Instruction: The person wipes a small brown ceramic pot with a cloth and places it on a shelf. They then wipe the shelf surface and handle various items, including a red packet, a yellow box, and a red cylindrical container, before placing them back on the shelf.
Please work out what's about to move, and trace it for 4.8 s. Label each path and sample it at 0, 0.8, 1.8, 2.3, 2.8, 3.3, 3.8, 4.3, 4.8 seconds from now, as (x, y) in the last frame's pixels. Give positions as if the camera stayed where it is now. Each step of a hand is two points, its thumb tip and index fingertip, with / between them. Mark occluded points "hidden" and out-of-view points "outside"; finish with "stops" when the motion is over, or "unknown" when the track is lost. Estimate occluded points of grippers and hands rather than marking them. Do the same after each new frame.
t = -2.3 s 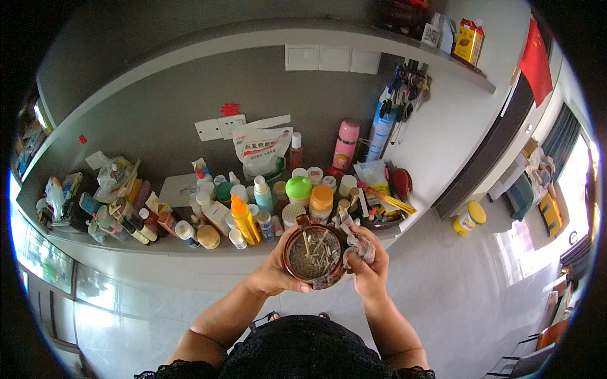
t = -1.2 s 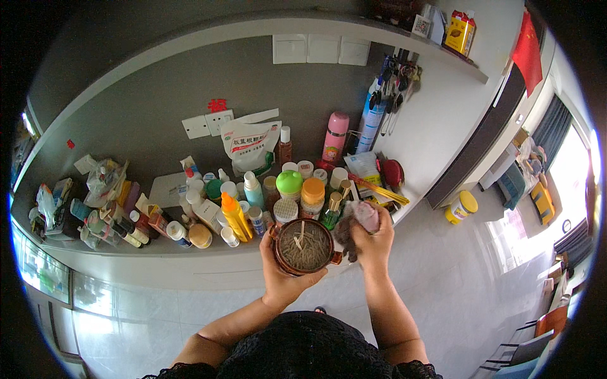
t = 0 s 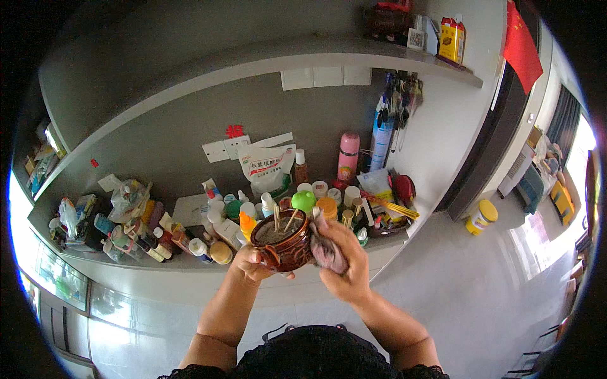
brown ceramic incense pot with upright sticks: (283, 241) (304, 220) (305, 228) (306, 224) (306, 230) (313, 228) (318, 235) (304, 235) (301, 230)
pink-grey cloth: (327, 251) (348, 234) (334, 255) (342, 273) (354, 262) (305, 271) (309, 275) (367, 244) (341, 237)
left hand: (254, 255)/(292, 217) (314, 252)/(285, 202) (320, 258)/(292, 213) (318, 254)/(287, 208) (322, 258)/(283, 210) (319, 247)/(281, 219) (324, 251)/(288, 231) (320, 260)/(289, 220) (311, 257)/(295, 214)
right hand: (326, 265)/(324, 230) (333, 247)/(344, 203) (330, 254)/(340, 228) (339, 281)/(332, 258) (350, 267)/(346, 248) (314, 288)/(307, 267) (299, 283)/(308, 254) (362, 241)/(368, 224) (338, 244)/(342, 218)

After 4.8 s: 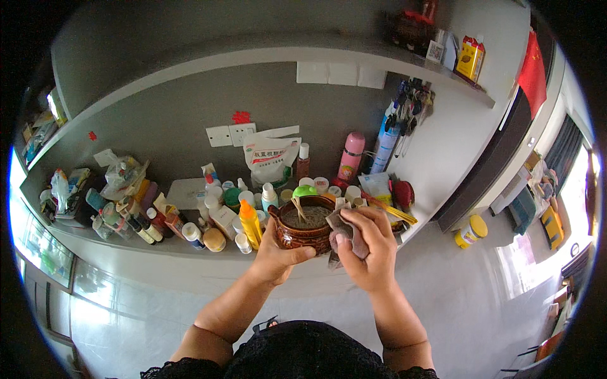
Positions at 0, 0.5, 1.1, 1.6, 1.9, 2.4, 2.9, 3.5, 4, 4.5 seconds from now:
brown ceramic incense pot with upright sticks: (304, 225) (303, 208) (315, 210) (327, 199) (372, 149) outside outside (283, 8) stops
pink-grey cloth: (346, 235) (325, 246) (357, 242) (385, 251) (448, 248) (448, 32) (392, 30) (357, 37) (387, 12) (452, 28)
left hand: (313, 253)/(298, 208) (301, 219)/(303, 191) (319, 243)/(300, 183) (334, 244)/(307, 162) (377, 225)/(321, 96) outside (317, 1)/outside (283, 19)/(285, 11) (278, 14)/(281, 12) (311, 7)/outside
right hand: (342, 242)/(350, 216) (321, 264)/(324, 240) (345, 254)/(361, 233) (356, 248)/(369, 185) (413, 235)/(414, 152) outside (351, 10)/(349, 9) (315, 28)/(327, 23) outside/(362, 4) outside/(450, 3)

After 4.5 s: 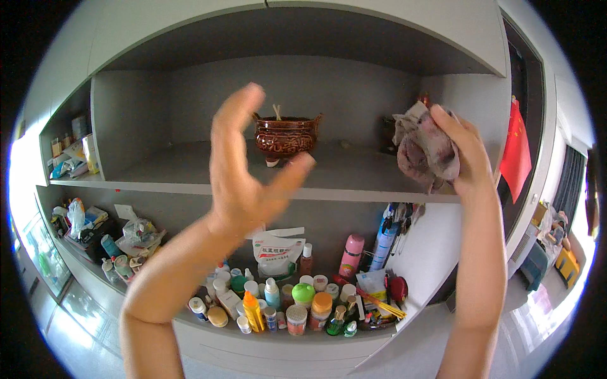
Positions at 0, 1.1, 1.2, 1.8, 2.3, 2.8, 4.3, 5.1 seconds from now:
pink-grey cloth: (426, 148) (441, 122) (436, 123) (434, 137) (419, 124) (424, 144) (457, 354) (353, 344)
brown ceramic incense pot with ash: (390, 134) (401, 145) (400, 145) (398, 140) (384, 150) (384, 143) (381, 304) (299, 343)
red paper packet: (411, 121) (411, 121) (411, 121) (406, 124) (387, 130) (392, 121) (401, 273) (306, 335)
left hand: (300, 158)/(257, 94) (414, 139)/(396, 131) (413, 141)/(396, 129) (416, 143)/(394, 128) (400, 154)/(385, 135) (402, 155)/(376, 131) (412, 332)/(354, 257) (320, 365)/(281, 323)
right hand: (438, 108)/(426, 118) (451, 102)/(445, 95) (446, 104)/(440, 99) (431, 112)/(433, 116) (422, 103)/(422, 98) (418, 122)/(413, 129) (460, 344)/(456, 300) (331, 361)/(333, 348)

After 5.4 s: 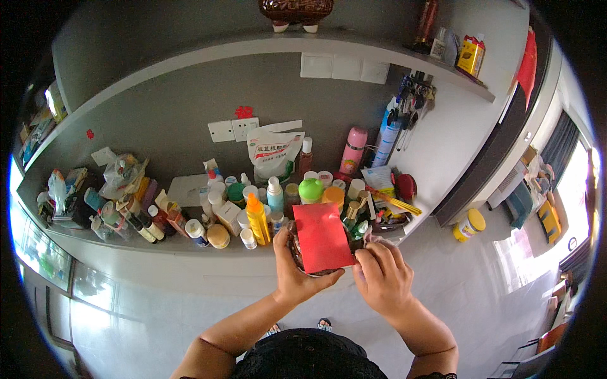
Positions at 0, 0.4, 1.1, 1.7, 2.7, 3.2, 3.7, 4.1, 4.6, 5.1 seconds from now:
pink-grey cloth: (377, 242) (377, 246) (401, 245) (439, 203) (419, 201) (430, 184) (364, 211) (371, 247) (378, 255) (372, 262)
brown ceramic incense pot with ash: (313, 250) (313, 250) (331, 245) (352, 248) (356, 247) (358, 240) (349, 253) (336, 256) (345, 271) (336, 268)
red paper packet: (322, 237) (325, 234) (391, 199) (425, 172) (395, 182) stops
left hand: (339, 272)/(291, 227) (341, 270)/(294, 228) (348, 269)/(305, 230) (366, 272)/(330, 232) (370, 271)/(336, 233) (374, 267)/(338, 226) (357, 287)/(322, 229) (344, 290)/(311, 229) (344, 307)/(327, 242) (341, 305)/(317, 239)
right hand: (355, 265)/(359, 250) (355, 262)/(356, 243) (413, 223)/(412, 220) (440, 180)/(440, 182) (417, 179)/(419, 177) (423, 159)/(431, 155) (370, 206)/(365, 196) (357, 225)/(356, 225) (349, 236)/(366, 238) (351, 243)/(354, 245)

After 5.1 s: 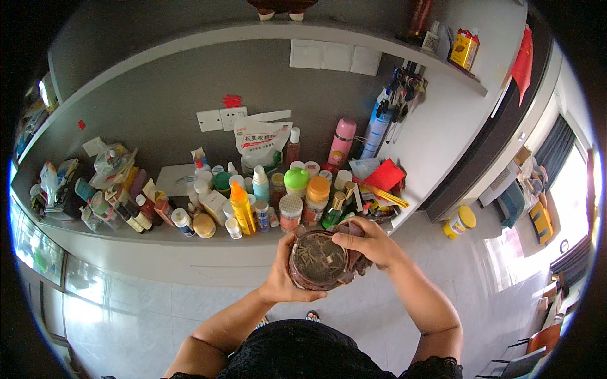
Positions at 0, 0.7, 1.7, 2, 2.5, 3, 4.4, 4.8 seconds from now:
pink-grey cloth: (357, 254) (365, 236) (365, 248) (363, 270) (364, 244) (364, 242) (359, 235) (350, 258)
brown ceramic incense pot with ash: (319, 259) (307, 239) (322, 261) (309, 251) (322, 241) (319, 250) (313, 245) (313, 236)
left hand: (323, 297)/(300, 229) (327, 266)/(276, 221) (329, 296)/(297, 232) (321, 285)/(284, 226) (322, 283)/(290, 223) (321, 290)/(306, 220) (326, 278)/(296, 220) (328, 269)/(293, 214)
right hand: (335, 234)/(338, 236) (368, 237)/(368, 216) (368, 252)/(346, 231) (374, 274)/(353, 253) (343, 264)/(350, 216) (345, 266)/(348, 222) (365, 255)/(348, 238) (344, 266)/(344, 231)

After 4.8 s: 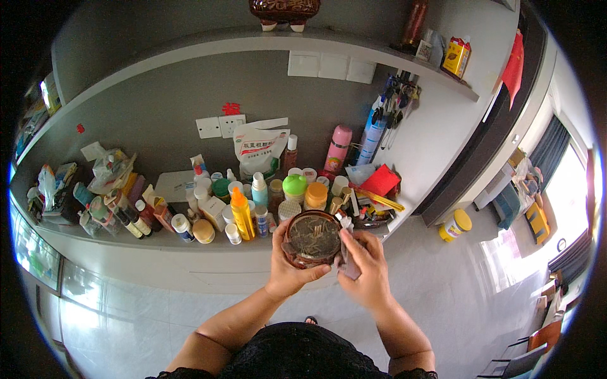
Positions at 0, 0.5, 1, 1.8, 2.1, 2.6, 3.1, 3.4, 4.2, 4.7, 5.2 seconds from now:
pink-grey cloth: (349, 259) (328, 300) (327, 293) (315, 269) (302, 282) (299, 282) (337, 254) (310, 284) (338, 264) (335, 222) (355, 247)
brown ceramic incense pot with ash: (313, 239) (313, 238) (313, 244) (311, 237) (309, 241) (303, 243) (303, 243) (301, 239) (302, 241) (312, 253) (324, 234)
left hand: (328, 270)/(293, 218) (333, 266)/(289, 220) (332, 272)/(288, 226) (312, 258)/(285, 228) (309, 253)/(281, 230) (309, 257)/(276, 232) (324, 268)/(277, 225) (318, 259)/(273, 223) (308, 274)/(300, 220) (302, 282)/(315, 233) (326, 279)/(302, 209)
right hand: (343, 267)/(343, 233) (332, 303)/(318, 269) (330, 294)/(314, 252) (309, 277)/(311, 246) (307, 290)/(301, 265) (299, 291)/(293, 261) (336, 260)/(341, 230) (318, 298)/(310, 270) (339, 262)/(349, 238) (338, 214)/(328, 210) (365, 243)/(365, 222)

